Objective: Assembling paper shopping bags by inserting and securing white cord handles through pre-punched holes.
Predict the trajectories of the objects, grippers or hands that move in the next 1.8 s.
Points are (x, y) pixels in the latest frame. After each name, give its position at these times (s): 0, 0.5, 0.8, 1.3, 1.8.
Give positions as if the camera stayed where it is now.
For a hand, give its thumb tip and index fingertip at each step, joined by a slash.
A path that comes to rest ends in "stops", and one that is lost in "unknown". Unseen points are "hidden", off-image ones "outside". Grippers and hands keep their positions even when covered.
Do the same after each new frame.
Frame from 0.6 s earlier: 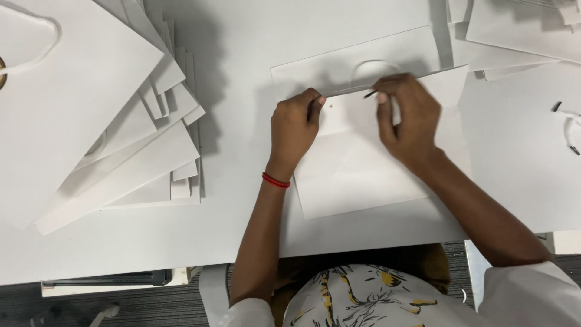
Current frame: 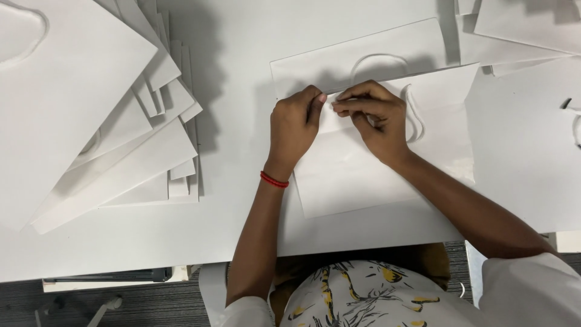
white cord handle with black tips: (415, 127) (415, 134) (410, 135) (382, 125) (389, 143)
left hand: (323, 95)/(319, 104) (325, 95)/(320, 103) (326, 97)/(322, 103) (348, 112)/(329, 106) (353, 116)/(335, 118)
right hand: (351, 107)/(337, 103) (343, 107)/(348, 108) (338, 107)/(344, 111) (368, 102)/(365, 94) (348, 113)/(351, 104)

